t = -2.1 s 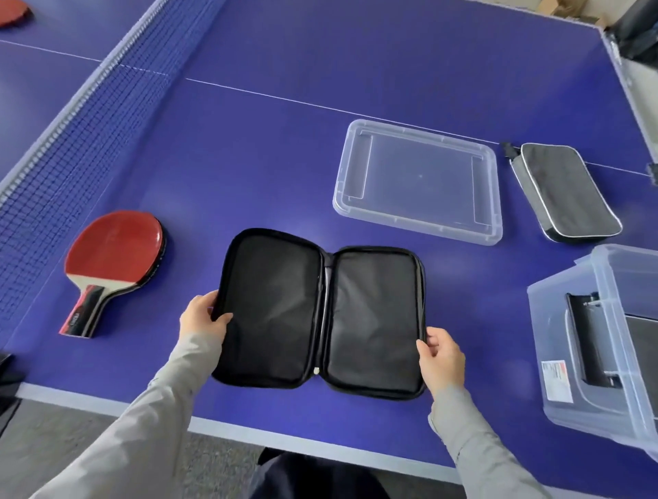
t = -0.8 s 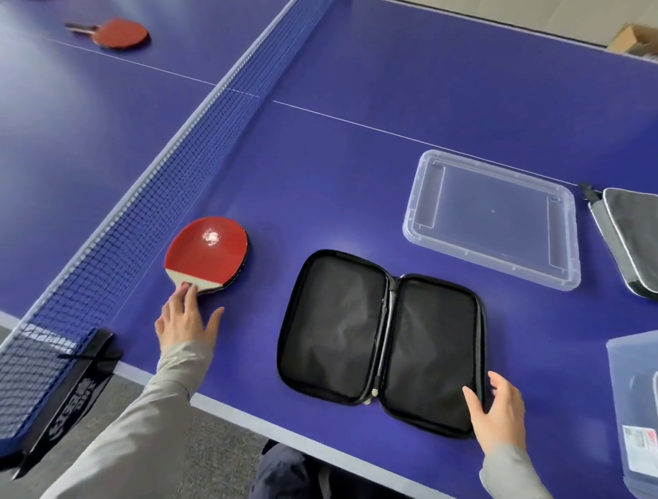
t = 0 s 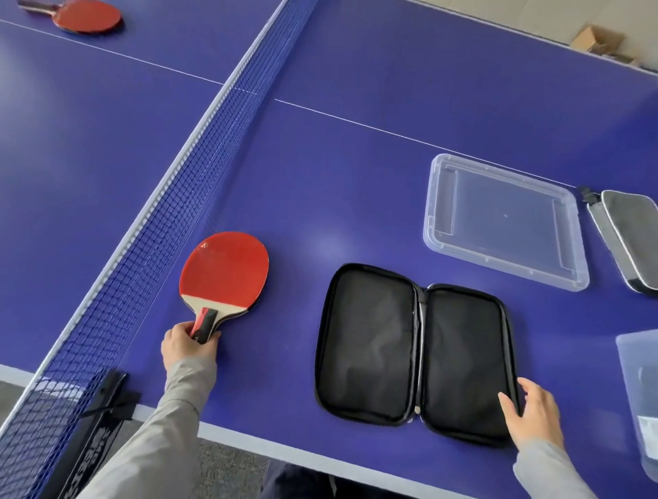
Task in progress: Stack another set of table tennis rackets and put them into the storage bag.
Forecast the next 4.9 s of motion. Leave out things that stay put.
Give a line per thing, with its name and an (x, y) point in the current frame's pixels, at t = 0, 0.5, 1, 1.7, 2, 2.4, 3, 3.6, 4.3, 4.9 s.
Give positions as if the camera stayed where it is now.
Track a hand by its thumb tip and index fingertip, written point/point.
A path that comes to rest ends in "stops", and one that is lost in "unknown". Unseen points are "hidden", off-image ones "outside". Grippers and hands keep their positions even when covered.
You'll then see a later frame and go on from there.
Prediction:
gray zippered racket bag with black lining: (416, 352) (416, 352) (416, 352) (416, 352) (416, 352) (416, 352) (501, 365) (475, 361) (470, 361) (470, 327)
stacked pair of red table tennis rackets: (222, 280) (293, 286) (454, 330) (480, 337) (475, 335) (480, 342) (480, 342) hidden hidden hidden
left hand: (216, 331)/(200, 332) (291, 345)/(282, 361) (459, 389)/(445, 397) (481, 391)/(463, 386) (485, 393)/(456, 384) (367, 372)/(328, 367) (461, 432)/(474, 398) (470, 377)/(435, 347) (478, 350)/(442, 337) (465, 322)/(429, 322)
right hand: (504, 397)/(522, 384) (521, 406)/(536, 389) (522, 409)/(533, 383) (511, 413)/(519, 384) (511, 413)/(518, 384) (529, 424)/(536, 394) (541, 408)/(542, 383) (526, 379)/(533, 366) (530, 383)/(528, 352) (586, 392)/(595, 380)

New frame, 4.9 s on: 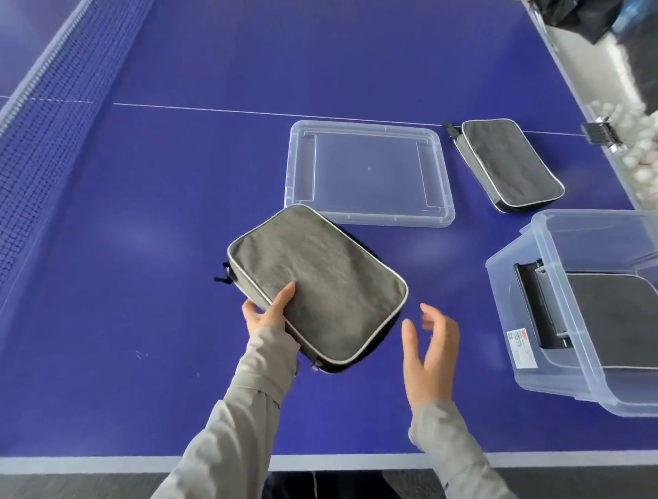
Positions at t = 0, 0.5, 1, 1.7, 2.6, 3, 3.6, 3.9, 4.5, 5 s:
gray zippered racket bag with black lining: (317, 286) (283, 273) (271, 277) (288, 294) (277, 342) (271, 341) (238, 263) (249, 260) (316, 295) (475, 338)
left hand: (292, 284)/(268, 292) (270, 277)/(242, 297) (254, 277)/(229, 294) (263, 303)/(234, 277) (269, 344)/(263, 283) (270, 335)/(256, 283) (221, 282)/(206, 271) (189, 294)/(206, 282) (230, 298)/(231, 248) (360, 316)/(344, 261)
right hand: (406, 320)/(419, 306) (326, 345)/(338, 346) (360, 343)/(360, 353) (382, 295)/(382, 295) (346, 244)/(343, 244) (308, 243)/(308, 241) (302, 292)/(322, 279) (323, 278)/(343, 262) (416, 287)/(432, 269) (589, 365)/(613, 329)

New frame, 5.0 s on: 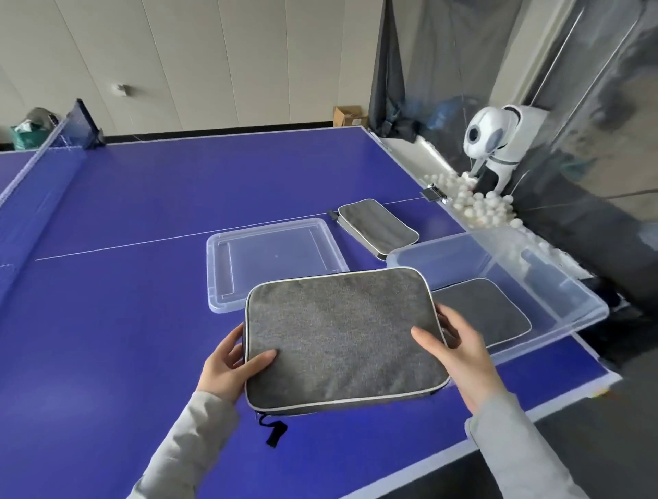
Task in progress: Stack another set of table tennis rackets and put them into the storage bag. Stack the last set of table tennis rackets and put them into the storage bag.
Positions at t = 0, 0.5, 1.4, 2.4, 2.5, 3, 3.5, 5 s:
gray zippered racket bag with black lining: (344, 340) (577, 333) (506, 277) (483, 303) (485, 303) (522, 295) (522, 295) hidden
left hand: (272, 356)/(254, 322) (468, 343)/(430, 307) (467, 306)/(433, 285) (460, 323)/(420, 312) (461, 323)/(421, 312) (479, 276)/(434, 272) (418, 350)/(372, 351) outside
right hand: (412, 332)/(419, 305) (635, 322)/(648, 298) (538, 269)/(539, 253) (513, 302)/(513, 281) (514, 303)/(514, 282) (520, 266)/(519, 245) (456, 311)/(437, 282) outside

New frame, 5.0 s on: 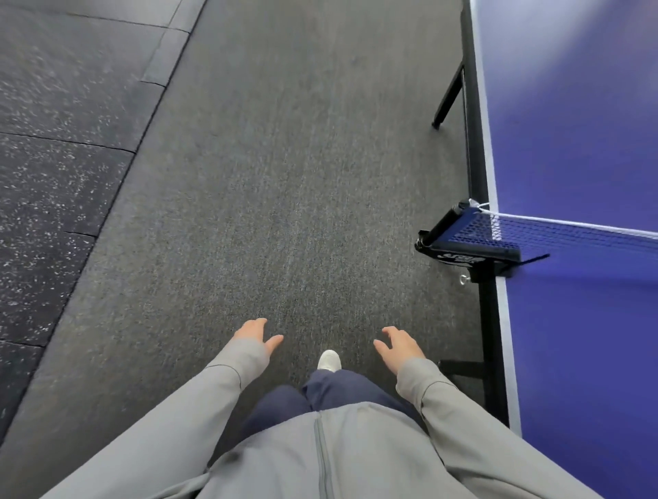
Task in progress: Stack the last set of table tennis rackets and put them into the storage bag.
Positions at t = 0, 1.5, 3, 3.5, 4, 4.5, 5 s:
left hand: (280, 333)/(262, 316) (321, 41)/(310, 41) outside outside outside outside outside
right hand: (376, 339)/(383, 330) (391, 84)/(397, 94) outside outside outside outside outside

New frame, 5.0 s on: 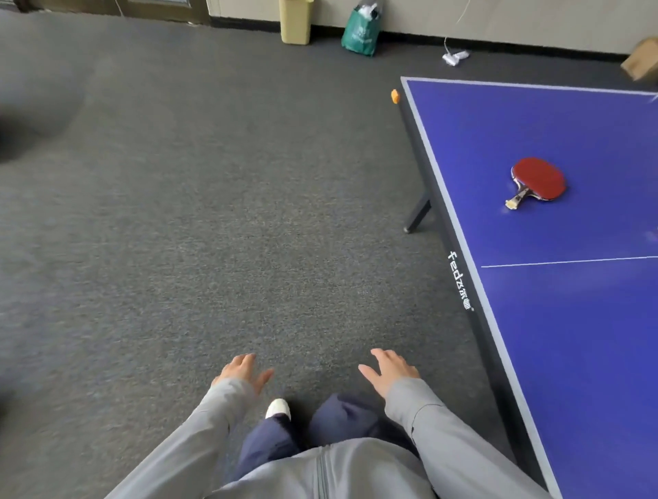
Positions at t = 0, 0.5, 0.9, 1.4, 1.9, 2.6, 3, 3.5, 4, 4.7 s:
red racket with red-and-black handle: hidden outside outside outside outside outside outside (622, 226) (562, 213) (524, 183)
red racket with black handle: (537, 180) (537, 180) (537, 180) (537, 180) (533, 182) (557, 169) (557, 166) (530, 178) (519, 191) hidden
left hand: (272, 365)/(255, 350) (341, 253)/(327, 243) (425, 201)/(416, 192) (511, 196)/(499, 190) (516, 207)/(506, 199) (535, 190)/(534, 179) (535, 187)/(535, 177) (500, 196)/(503, 184) (487, 210)/(491, 201) (478, 199)/(490, 201)
right hand: (361, 363)/(373, 349) (401, 269)/(410, 269) (468, 243)/(477, 249) (534, 245)/(545, 258) (607, 239)/(614, 246) outside outside (579, 246)/(586, 250) (513, 233)/(523, 235) (484, 198)/(493, 204)

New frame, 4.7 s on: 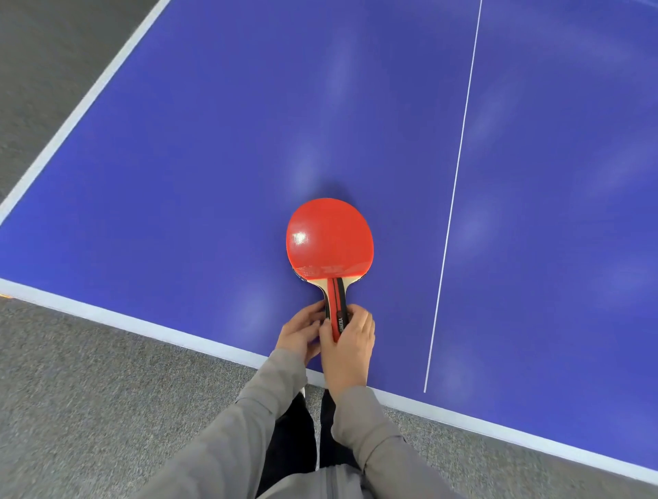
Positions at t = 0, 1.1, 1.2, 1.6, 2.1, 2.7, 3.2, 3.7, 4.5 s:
red racket with red-and-black handle: (330, 247) (420, 298) (471, 318) outside outside outside outside outside outside
left hand: (319, 323)/(328, 303) (406, 370)/(393, 361) (441, 392)/(429, 384) outside outside outside outside outside outside
right hand: (327, 321)/(340, 312) (478, 492)/(498, 469) outside outside outside outside outside outside outside

